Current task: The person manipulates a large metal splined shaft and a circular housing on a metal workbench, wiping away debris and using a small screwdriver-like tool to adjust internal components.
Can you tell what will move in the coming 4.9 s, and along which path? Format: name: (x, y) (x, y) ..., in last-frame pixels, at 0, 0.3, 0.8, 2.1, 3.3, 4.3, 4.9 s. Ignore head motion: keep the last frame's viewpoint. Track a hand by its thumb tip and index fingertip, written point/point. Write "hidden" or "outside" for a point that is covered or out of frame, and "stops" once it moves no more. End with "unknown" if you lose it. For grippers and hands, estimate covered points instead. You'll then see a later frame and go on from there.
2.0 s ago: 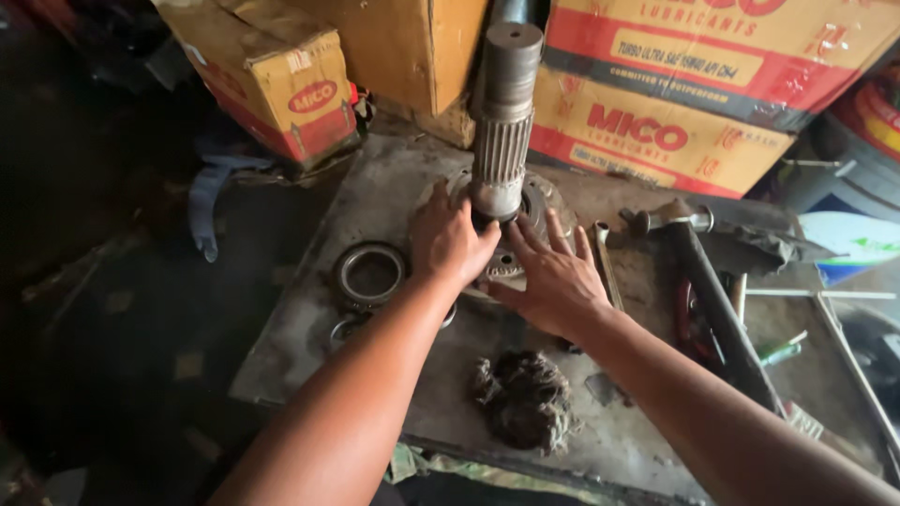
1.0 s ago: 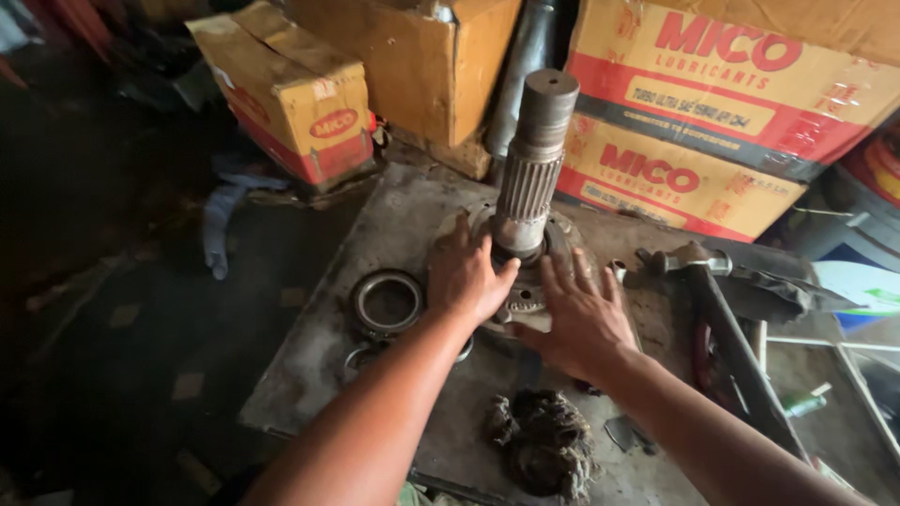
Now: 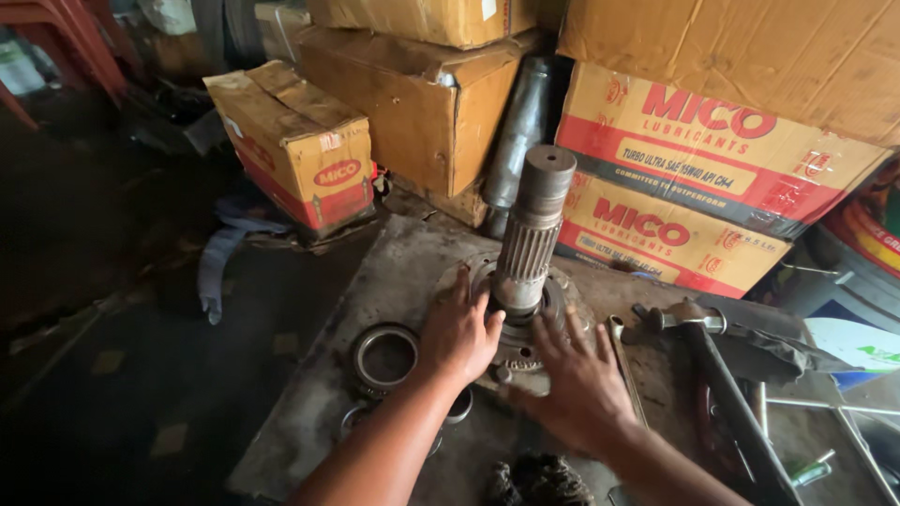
right hand: (502, 398)/(532, 315) (502, 404)/(527, 318) (548, 354)/(542, 312) (553, 329)/(554, 316) (527, 375)/(539, 317) (503, 380)/(547, 311) (502, 388)/(544, 317)

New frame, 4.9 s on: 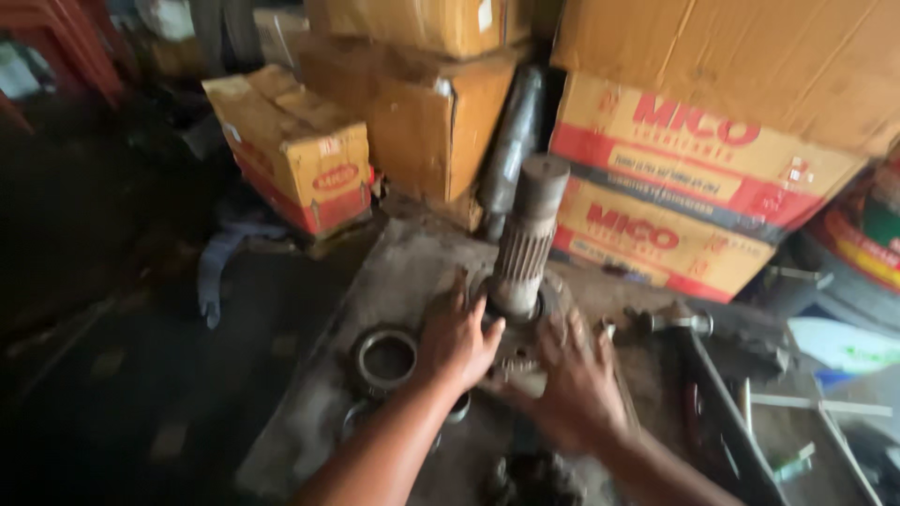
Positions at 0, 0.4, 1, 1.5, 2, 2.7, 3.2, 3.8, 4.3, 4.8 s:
left hand: (502, 326)/(482, 284) (502, 334)/(480, 288) (499, 356)/(484, 286) (501, 357)/(484, 287) (507, 360)/(482, 286) stops
right hand: (500, 391)/(541, 322) (494, 387)/(535, 318) (488, 400)/(526, 329) (494, 390)/(537, 323) (501, 375)/(541, 315) (512, 362)/(557, 313) (511, 380)/(549, 323) (497, 387)/(537, 321) (494, 398)/(530, 325) (485, 397)/(523, 324)

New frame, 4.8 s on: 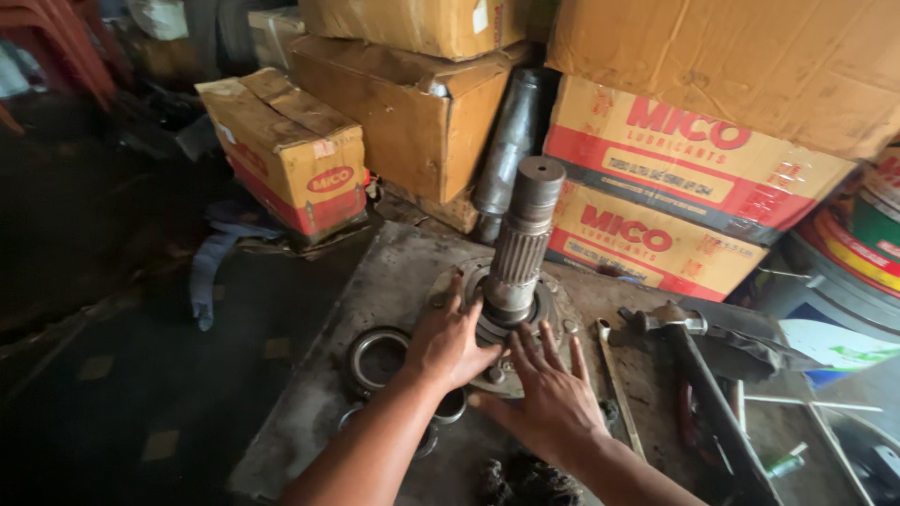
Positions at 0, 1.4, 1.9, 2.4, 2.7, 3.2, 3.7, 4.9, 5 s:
right hand: (480, 396)/(517, 323) (494, 389)/(531, 320) (487, 394)/(517, 319) (490, 393)/(520, 322) (499, 381)/(525, 312) (509, 383)/(533, 318) (497, 387)/(525, 317) (496, 398)/(520, 329) (494, 401)/(515, 331)

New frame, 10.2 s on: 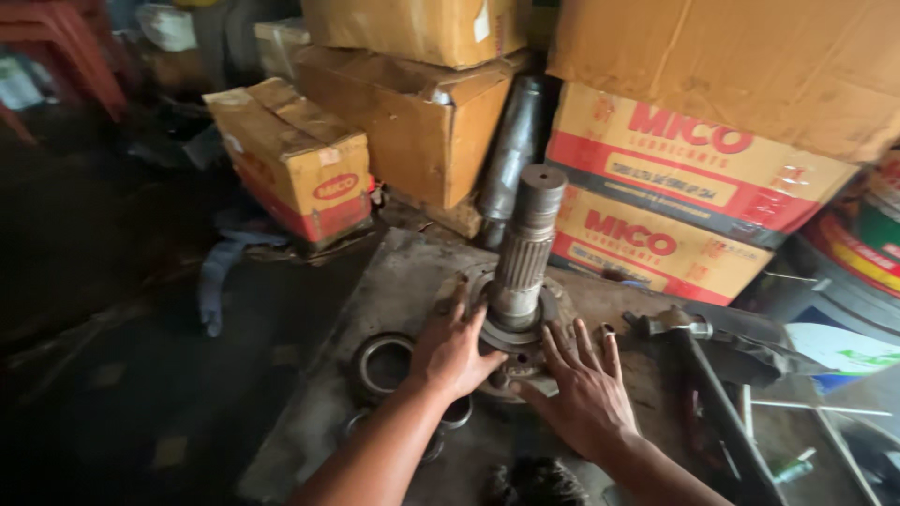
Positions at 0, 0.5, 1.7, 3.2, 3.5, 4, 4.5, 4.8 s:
small dark rag wad: hidden hidden hidden hidden (599, 440) (599, 440) (598, 430) (543, 347)
small thin metal tool: hidden hidden hidden hidden hidden (582, 338) (511, 305) (500, 303)
left hand: (503, 357)/(482, 293) (501, 358)/(479, 293) (499, 352)/(479, 287) (502, 357)/(483, 291) (502, 359)/(482, 293) (508, 345)/(488, 305) (515, 310)/(503, 308) (502, 309)/(492, 306)
right hand: (511, 396)/(532, 333) (508, 386)/(534, 318) (501, 393)/(522, 321) (512, 401)/(530, 329) (551, 355)/(550, 321) (584, 322)/(577, 320) (596, 426)/(607, 404) (549, 370)/(552, 348)

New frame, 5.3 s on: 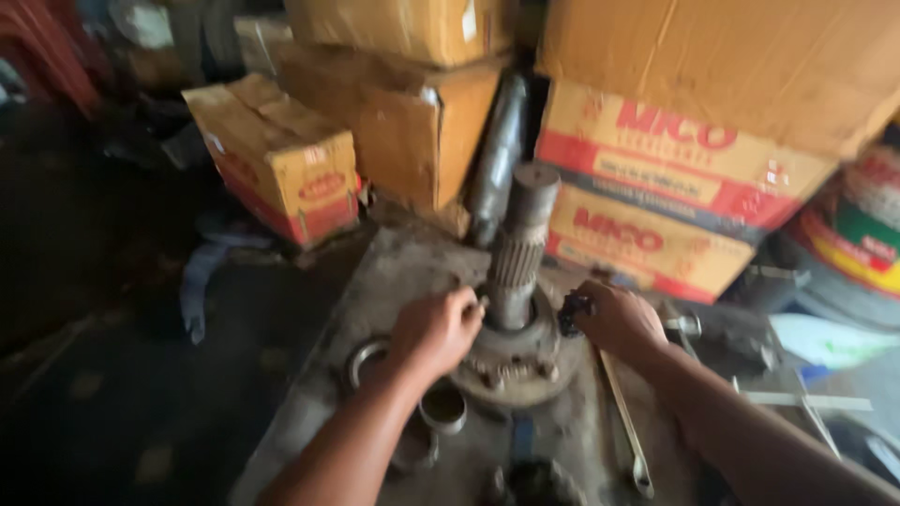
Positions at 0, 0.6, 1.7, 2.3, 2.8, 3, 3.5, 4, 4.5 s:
small dark rag wad: (572, 312) (525, 341) (596, 420) (596, 420) (596, 420) (596, 420) (596, 420) (596, 420) hidden
small thin metal tool: (481, 302) (479, 310) hidden (525, 343) (532, 334) stops
left hand: (489, 316)/(475, 315) (483, 315)/(472, 313) (524, 390)/(514, 335) (515, 367)/(512, 349) (524, 332)/(523, 330) (521, 340)/(529, 327) (530, 351)/(539, 323) (533, 351)/(540, 326) (519, 334)/(516, 341)
right hand: (577, 320)/(577, 302) (531, 355)/(529, 333) (562, 364)/(558, 338) (538, 378)/(528, 343) (542, 365)/(542, 328) (543, 369)/(540, 335) (546, 359)/(538, 343) (553, 353)/(543, 350) (539, 360)/(543, 331)

